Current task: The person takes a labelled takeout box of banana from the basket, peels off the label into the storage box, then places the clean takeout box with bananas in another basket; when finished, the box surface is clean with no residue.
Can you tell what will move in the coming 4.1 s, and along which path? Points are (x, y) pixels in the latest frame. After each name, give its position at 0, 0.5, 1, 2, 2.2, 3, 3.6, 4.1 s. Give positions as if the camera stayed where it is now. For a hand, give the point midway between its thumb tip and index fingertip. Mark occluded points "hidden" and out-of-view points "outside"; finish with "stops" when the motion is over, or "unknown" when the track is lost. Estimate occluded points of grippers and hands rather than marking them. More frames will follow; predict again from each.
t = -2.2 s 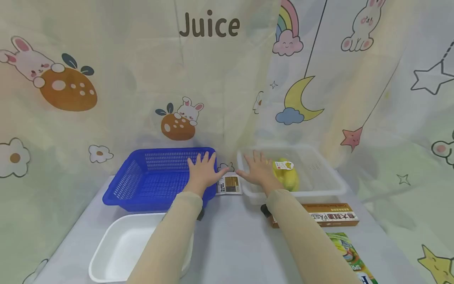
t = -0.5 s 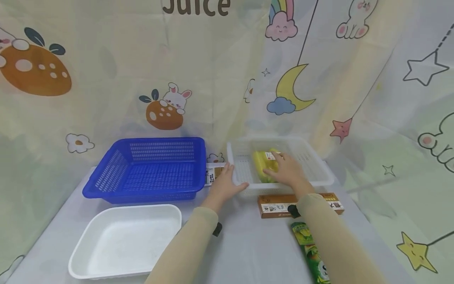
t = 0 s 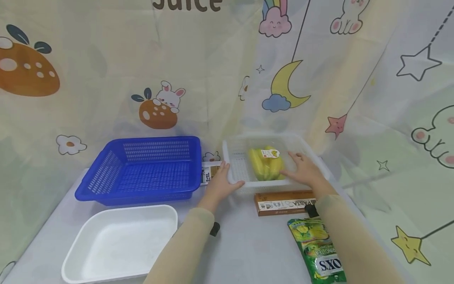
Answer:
clear plastic box of bananas: (266, 163) (266, 163) (266, 163) (269, 161) (269, 161) (270, 153) (269, 148) (272, 147)
white banana label sticker: (270, 153) (270, 153) (270, 153) (271, 151) (271, 151) (273, 141) (272, 137) (272, 135)
right hand: (287, 161) (291, 164) (287, 165) (286, 162) (286, 161) (290, 154) (291, 149) (291, 148)

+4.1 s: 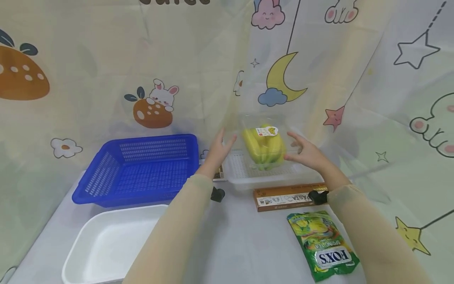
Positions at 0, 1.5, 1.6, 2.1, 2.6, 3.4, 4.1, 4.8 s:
clear plastic box of bananas: (264, 144) (255, 149) (254, 149) (255, 149) (255, 152) (250, 160) (238, 199) (229, 221)
white banana label sticker: (267, 131) (255, 136) (254, 136) (254, 137) (254, 142) (250, 150) (238, 190) (227, 213)
left hand: (231, 131) (228, 125) (226, 126) (221, 137) (227, 141) (224, 154) (207, 201) (198, 226)
right hand: (288, 144) (288, 143) (289, 143) (296, 137) (292, 135) (284, 139) (272, 175) (258, 200)

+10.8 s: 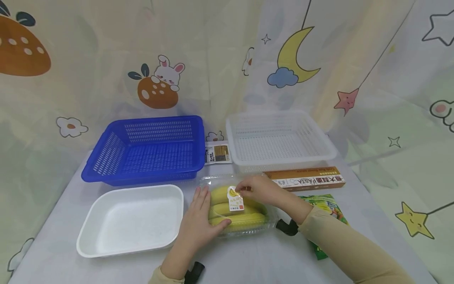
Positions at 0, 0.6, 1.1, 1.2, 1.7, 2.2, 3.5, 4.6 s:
white banana label sticker: (236, 199) (235, 199) (236, 194) (236, 194) (235, 196) (236, 196) (212, 197) (137, 211)
left hand: (220, 206) (221, 207) (221, 207) (221, 206) (194, 205) (126, 216) (84, 236) (87, 238)
right hand: (239, 195) (238, 194) (241, 189) (241, 189) (240, 190) (240, 189) (216, 189) (139, 202)

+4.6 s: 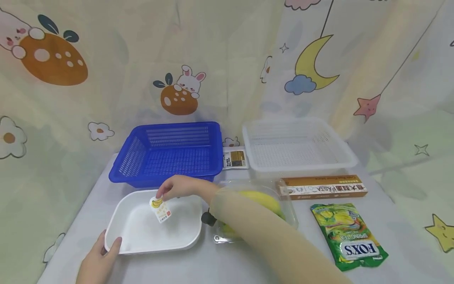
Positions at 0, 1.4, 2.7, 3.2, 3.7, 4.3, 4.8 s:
white banana label sticker: (160, 209) (166, 226) stops
left hand: (112, 234) (113, 235) (107, 235) (141, 218) (198, 218) (222, 221) (226, 220)
right hand: (160, 202) (165, 219) (150, 196) (223, 170) (268, 178) (288, 201) (282, 215)

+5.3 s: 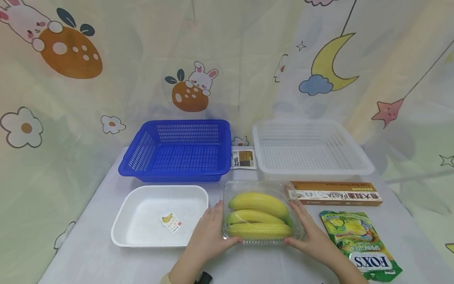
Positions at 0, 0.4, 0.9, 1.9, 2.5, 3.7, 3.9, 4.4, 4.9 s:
clear plastic box of bananas: (260, 214) (260, 214) (261, 215) (231, 174) (200, 143) (185, 147) (185, 148) (186, 152) (187, 153)
left hand: (233, 221) (233, 221) (233, 220) (200, 178) (171, 144) (162, 151) (161, 153) (164, 155) (166, 156)

